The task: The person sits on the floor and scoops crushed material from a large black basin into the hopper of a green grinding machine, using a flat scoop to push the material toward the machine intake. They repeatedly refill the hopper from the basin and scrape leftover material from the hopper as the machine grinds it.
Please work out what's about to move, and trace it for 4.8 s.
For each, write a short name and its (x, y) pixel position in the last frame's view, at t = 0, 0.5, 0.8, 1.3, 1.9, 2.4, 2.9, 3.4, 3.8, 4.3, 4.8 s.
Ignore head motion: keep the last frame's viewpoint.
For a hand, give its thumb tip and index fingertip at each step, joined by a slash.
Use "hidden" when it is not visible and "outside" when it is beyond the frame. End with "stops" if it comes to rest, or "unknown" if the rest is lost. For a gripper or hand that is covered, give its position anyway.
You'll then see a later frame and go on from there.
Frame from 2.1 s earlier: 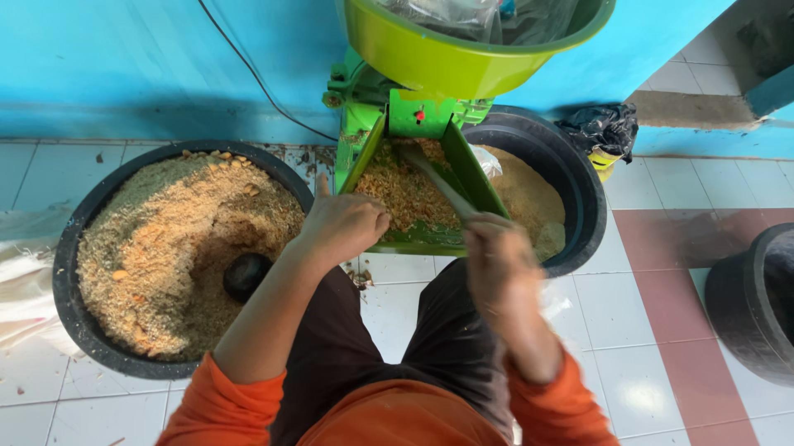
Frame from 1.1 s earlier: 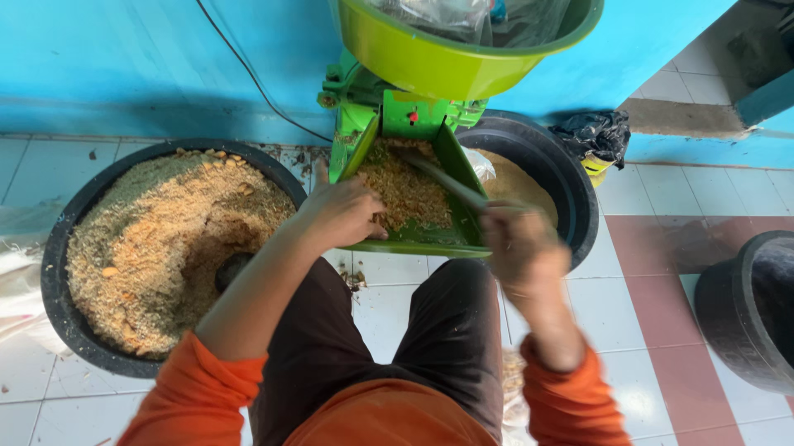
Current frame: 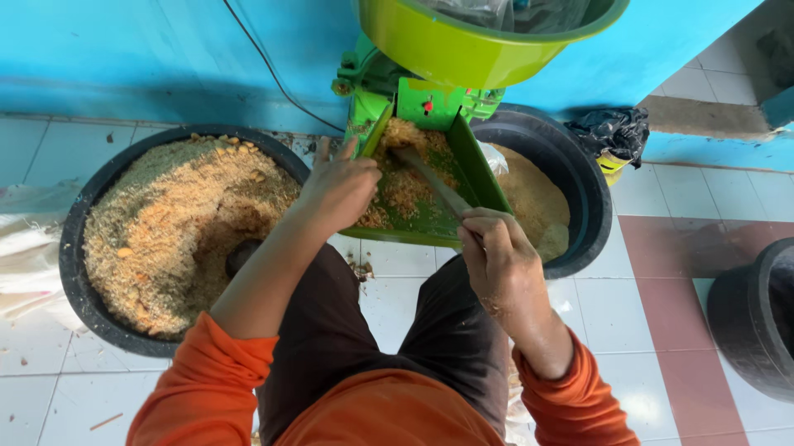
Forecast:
long flat wooden spatula: (440, 188) (432, 180) (437, 177) (469, 179) (455, 175) (468, 202) (434, 173) (435, 170) (445, 172) (524, 207) (481, 189)
left hand: (369, 189)/(372, 184) (384, 200)/(367, 197) (370, 228)/(372, 196) (375, 170)/(380, 174) (368, 177)/(377, 173) (342, 154)/(347, 130) (348, 175)/(351, 161) (413, 212)/(381, 228) (421, 218)/(390, 226) (418, 219)/(386, 236) (413, 215)/(388, 220)
right hand: (465, 236)/(478, 231) (449, 221)/(460, 216) (455, 221)/(465, 217) (493, 215)/(505, 212) (469, 207)/(480, 203) (530, 217)/(563, 206) (447, 187)/(467, 176) (459, 207)/(472, 204) (463, 208)/(474, 204) (594, 257)/(611, 248) (509, 211)/(524, 211)

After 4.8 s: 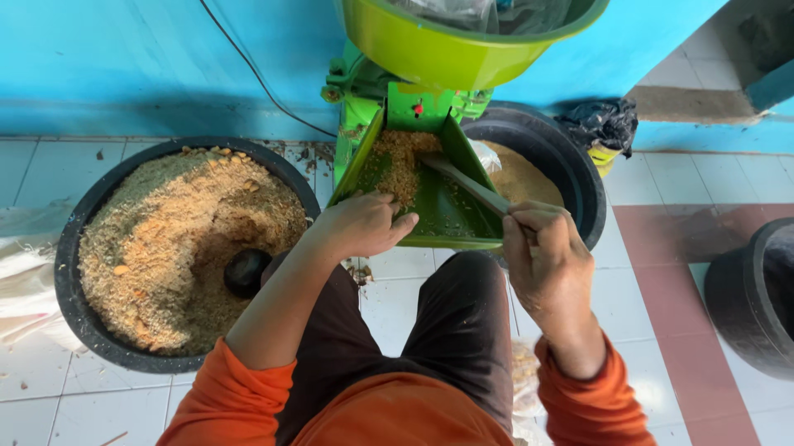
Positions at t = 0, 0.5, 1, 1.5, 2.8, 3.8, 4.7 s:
long flat wooden spatula: (475, 190) (456, 174) (478, 210) (502, 231) (493, 211) (448, 184) (480, 187)
left hand: (410, 218)/(385, 224) (410, 219)/(381, 235) (380, 196)/(381, 195) (384, 139)/(382, 143) (385, 147)/(381, 152) (365, 304)/(367, 302) (393, 207)/(390, 204)
right hand: (504, 210)/(519, 210) (475, 208)/(486, 207) (509, 249)/(526, 247) (532, 279)/(553, 278) (525, 254)/(542, 252) (476, 221)/(487, 213) (519, 220)/(531, 218)

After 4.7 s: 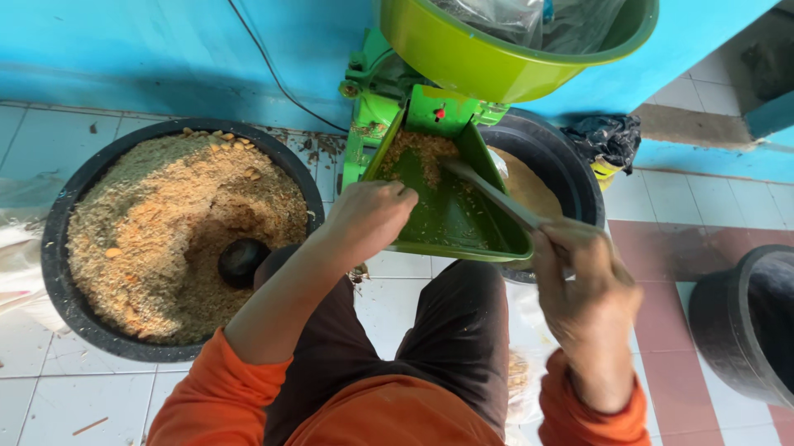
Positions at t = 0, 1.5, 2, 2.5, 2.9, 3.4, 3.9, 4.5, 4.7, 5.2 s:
long flat wooden spatula: (501, 199) (476, 195) (487, 203) (485, 199) (480, 177) (495, 204) (463, 189) (480, 186) (474, 216) (456, 186)
right hand: (537, 236)/(551, 236) (498, 240)/(501, 229) (515, 248)/(518, 237) (524, 251)/(524, 238) (503, 206)/(502, 198) (571, 242)/(571, 231) (484, 236)/(476, 220) (507, 227)/(501, 210) (510, 271)/(509, 247) (477, 233)/(474, 209)

